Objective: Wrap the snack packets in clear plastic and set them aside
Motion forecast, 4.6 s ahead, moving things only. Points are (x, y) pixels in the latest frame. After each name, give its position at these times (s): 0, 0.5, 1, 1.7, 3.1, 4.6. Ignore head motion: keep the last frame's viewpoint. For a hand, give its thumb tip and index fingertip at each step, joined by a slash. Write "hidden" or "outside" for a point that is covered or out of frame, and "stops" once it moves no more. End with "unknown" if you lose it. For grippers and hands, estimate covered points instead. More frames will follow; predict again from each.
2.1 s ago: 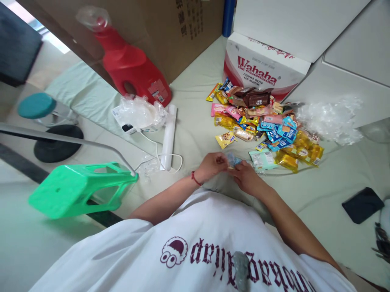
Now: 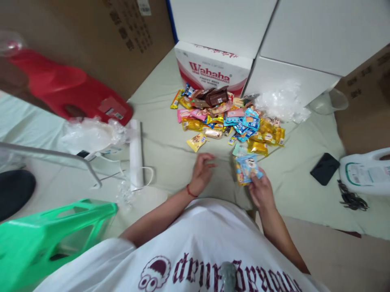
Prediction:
wrapped blue and yellow snack bundle: (247, 169) (283, 140) (317, 113) stops
mint green snack packet: (241, 149) (241, 149) (241, 149) (252, 140) (239, 141) (239, 141)
clear plastic sheet: hidden hidden hidden hidden (253, 134) (219, 157)
left hand: (213, 171)/(211, 163) (191, 169)/(194, 167) (192, 168)/(195, 166) (196, 167)/(202, 168) (216, 128)/(211, 131) (211, 149)/(210, 155)

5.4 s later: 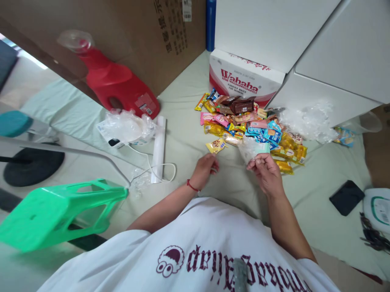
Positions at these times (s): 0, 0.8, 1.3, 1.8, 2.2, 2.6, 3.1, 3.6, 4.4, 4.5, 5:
clear plastic sheet: (249, 151) (245, 173) (244, 180) (241, 177) (230, 183) (230, 178) (233, 180) (225, 175) (234, 175) (237, 177) (236, 194)
left hand: (220, 154)/(217, 160) (238, 159)/(229, 168) (249, 188)/(242, 179) (219, 160)/(215, 162) (212, 162)/(207, 164) (213, 157)/(211, 161) (216, 163)/(211, 165) (219, 177)/(211, 161) (205, 151)/(204, 159) (209, 152)/(208, 160) (205, 181)/(205, 184)
right hand: (256, 161)/(255, 161) (261, 171)/(255, 172) (255, 163)/(250, 168) (269, 173)/(264, 176) (258, 192)/(261, 179) (248, 181)/(248, 180) (259, 175)/(259, 174) (229, 177)/(233, 176) (259, 193)/(258, 195) (252, 193)/(256, 185) (249, 174)/(247, 171)

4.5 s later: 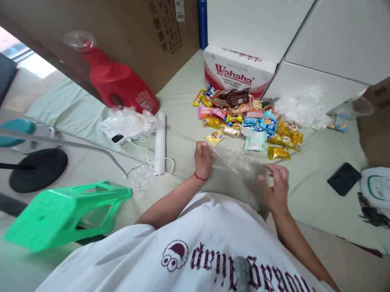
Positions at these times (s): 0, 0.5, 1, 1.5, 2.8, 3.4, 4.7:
clear plastic sheet: (235, 161) (235, 175) (236, 175) (232, 171) (230, 167) stops
tan snack packet: (230, 131) (230, 131) (230, 131) (230, 131) (230, 131) (226, 169) hidden
left hand: (207, 140)/(207, 148) (205, 167)/(206, 171) (217, 165)/(222, 160) (220, 158)/(222, 148) (218, 154)/(223, 145) (219, 154)/(222, 144) (208, 154)/(214, 148)
right hand: (251, 175)/(254, 168) (246, 155)/(245, 155) (230, 139)/(226, 132) (253, 178)/(248, 173) (257, 173)/(249, 167) (228, 173)/(223, 161) (245, 171)/(236, 168)

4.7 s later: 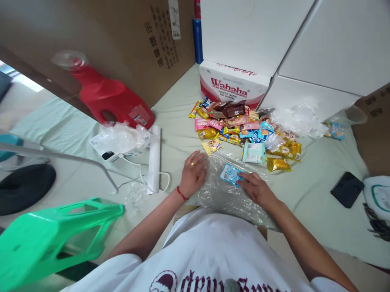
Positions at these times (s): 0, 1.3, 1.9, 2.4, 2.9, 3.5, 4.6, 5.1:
clear plastic sheet: (229, 188) (236, 174) (232, 178) (224, 175) (236, 179) (247, 187) (333, 167) (336, 128)
tan snack packet: hidden hidden hidden hidden hidden hidden (336, 167) (337, 130)
light blue snack packet: (231, 174) (231, 176) (234, 182) (228, 176) (234, 179) (232, 178) (323, 168) (330, 129)
left hand: (206, 170)/(212, 162) (210, 161)/(218, 155) (227, 177)/(229, 177) (204, 163)/(207, 159) (230, 172)/(229, 179) (232, 177)/(223, 164) (218, 179)/(221, 174) (210, 178)/(212, 176)
right hand: (246, 187)/(236, 183) (244, 158)/(243, 157) (237, 176)/(228, 175) (233, 189)/(224, 182) (234, 188)/(225, 186) (269, 193)/(268, 185) (337, 171)/(343, 171) (341, 124)/(340, 125)

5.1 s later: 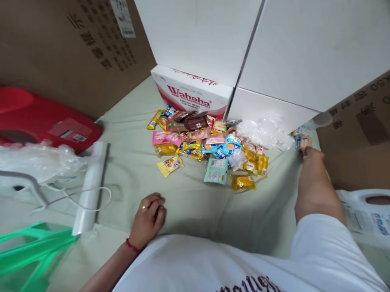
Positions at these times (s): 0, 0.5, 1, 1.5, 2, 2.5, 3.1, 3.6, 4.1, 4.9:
clear plastic sheet: (237, 160) (237, 160) (206, 183) (194, 200) (187, 195) (205, 206) (201, 206) (198, 202) (207, 197) (209, 199)
left hand: (162, 206)/(166, 203) (161, 209)/(165, 206) (187, 201)/(188, 196) (174, 195)/(173, 194) (177, 201)/(180, 197) (174, 192)/(174, 195) (181, 200)/(182, 202) (185, 199)/(185, 198) (164, 194)/(165, 193) (186, 211)/(170, 183)
right hand: (307, 137)/(307, 138) (253, 150)/(253, 152) (207, 190)/(213, 188) (220, 193)/(225, 186) (190, 200)/(194, 199) (211, 193)/(216, 195) (206, 202)/(211, 201) (203, 206)/(210, 204) (246, 195)/(252, 197) (189, 204)/(190, 201)

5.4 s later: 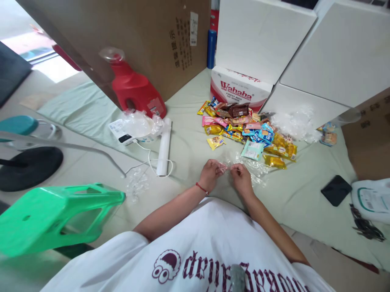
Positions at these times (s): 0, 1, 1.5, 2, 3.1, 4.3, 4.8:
clear plastic sheet: (245, 169) (234, 169) (228, 176) (236, 180) (234, 175) (231, 168) (231, 168)
dark brown snack packet: (239, 111) (239, 111) (239, 111) (239, 111) (239, 111) (237, 113) (232, 102)
left hand: (221, 162)/(218, 163) (212, 152)/(209, 149) (209, 147)/(207, 144) (230, 165)/(231, 163) (219, 163)/(218, 150) (217, 161)/(217, 150) (215, 160)/(217, 151)
right hand: (231, 169)/(230, 170) (229, 173)/(233, 177) (207, 197)/(207, 198) (205, 192)/(203, 192) (240, 154)/(240, 158) (240, 115)/(243, 113) unknown

